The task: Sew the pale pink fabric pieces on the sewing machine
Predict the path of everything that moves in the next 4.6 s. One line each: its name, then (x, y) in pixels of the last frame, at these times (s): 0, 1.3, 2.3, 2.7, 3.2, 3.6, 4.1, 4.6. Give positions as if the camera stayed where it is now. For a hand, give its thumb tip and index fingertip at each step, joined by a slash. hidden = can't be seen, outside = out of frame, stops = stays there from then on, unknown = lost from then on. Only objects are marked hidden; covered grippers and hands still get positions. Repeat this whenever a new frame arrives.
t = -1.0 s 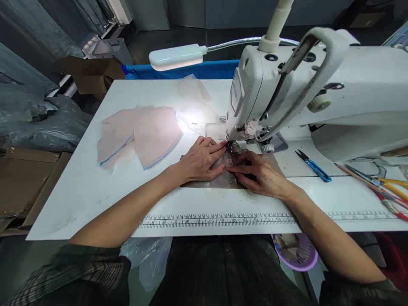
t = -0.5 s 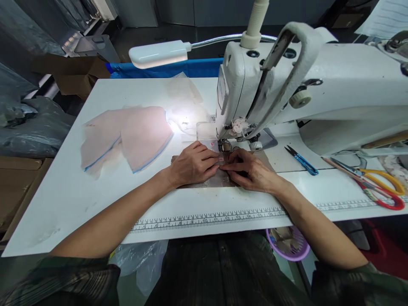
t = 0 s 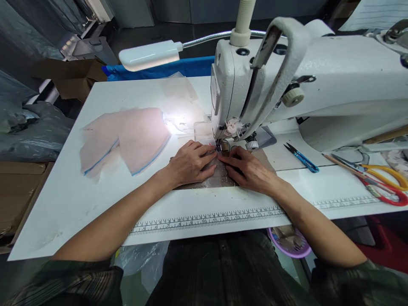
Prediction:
sheer pale pink fabric piece: (217, 170) (220, 168) (217, 169) (218, 168) (220, 168) (218, 168) (214, 161) (210, 153)
left hand: (215, 166)/(216, 157) (210, 179)/(209, 180) (215, 180)/(215, 176) (212, 179)/(214, 179) (213, 182)/(216, 181) (213, 181)/(215, 182) (209, 188)/(215, 179) (212, 184)/(216, 169)
right hand: (228, 169)/(218, 159) (235, 158)/(225, 155) (221, 181)/(222, 180) (230, 164)/(218, 156) (230, 165)/(219, 159) (229, 170)/(217, 166) (229, 167)/(218, 160) (228, 166)/(216, 158)

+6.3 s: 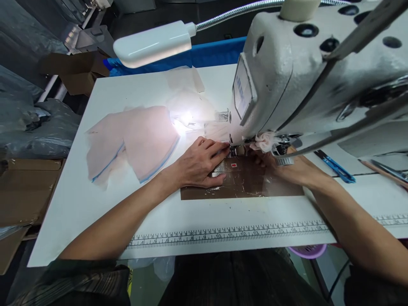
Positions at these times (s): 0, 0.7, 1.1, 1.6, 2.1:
sheer pale pink fabric piece: (215, 138) (216, 136) (202, 128) (193, 109) (189, 116)
left hand: (224, 175)/(227, 156) (225, 171)/(229, 149) (222, 164)/(227, 154) (203, 98)/(201, 96) (197, 115)/(200, 111)
right hand: (254, 156)/(250, 161) (256, 159)/(259, 162) (256, 163)/(253, 165) (256, 161)/(256, 166) (252, 161)/(243, 153)

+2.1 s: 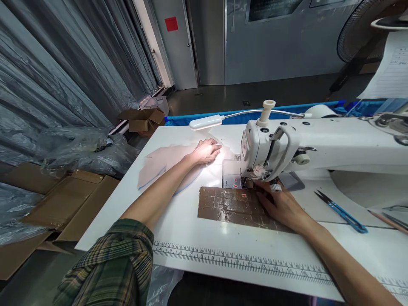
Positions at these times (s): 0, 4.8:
blue thread snips: (342, 212) (377, 224)
right hand: (261, 193)/(253, 186) (366, 233)/(362, 218)

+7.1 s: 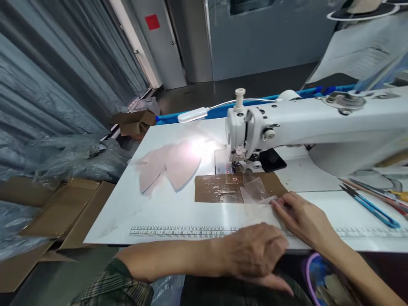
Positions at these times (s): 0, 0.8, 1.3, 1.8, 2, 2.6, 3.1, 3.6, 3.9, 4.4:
sheer pale pink fabric piece: (203, 138) (203, 138) (208, 135) (212, 132) stops
sheer pale pink fabric piece: (256, 192) (224, 207) (234, 208) (235, 208) (232, 205) (233, 204) (235, 197) (235, 186) (232, 184) (231, 184)
left hand: (302, 297)/(281, 243) (191, 153)/(194, 150) unknown
right hand: (274, 205)/(280, 211) (232, 202)/(229, 202) (240, 193)/(226, 191) (238, 190)/(225, 190) (237, 191)/(225, 189) (234, 188)/(225, 187) (244, 199)/(240, 194) (238, 173)/(246, 180) (241, 169)/(243, 173) (241, 167)/(245, 173)

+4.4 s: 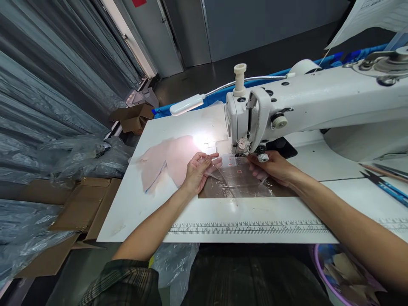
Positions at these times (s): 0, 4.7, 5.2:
left hand: (215, 157)/(208, 160) (145, 157)/(147, 154) (144, 157)/(147, 154)
right hand: (245, 158)/(250, 165) (283, 155)/(284, 150) unknown

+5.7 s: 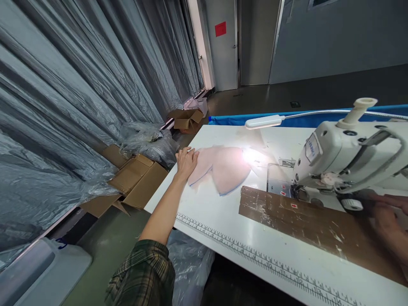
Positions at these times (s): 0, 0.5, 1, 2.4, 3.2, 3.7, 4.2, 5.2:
sheer pale pink fabric piece: (202, 164) (201, 164) (204, 162) (354, 272) (289, 218) (296, 210) (292, 216) (292, 210)
left hand: (196, 153)/(196, 152) (197, 152)/(199, 152) (206, 159)/(211, 159) (216, 152)/(216, 145) (282, 195)/(276, 194) (276, 180)/(264, 184) (284, 191)/(267, 188) (286, 199)/(274, 199)
right hand: (372, 211)/(372, 204) (317, 220)/(300, 209) (243, 159)/(242, 157) (354, 265)/(325, 255) (307, 214)/(302, 211) (318, 193)/(315, 210) (312, 228)/(305, 222) (309, 214)/(308, 214)

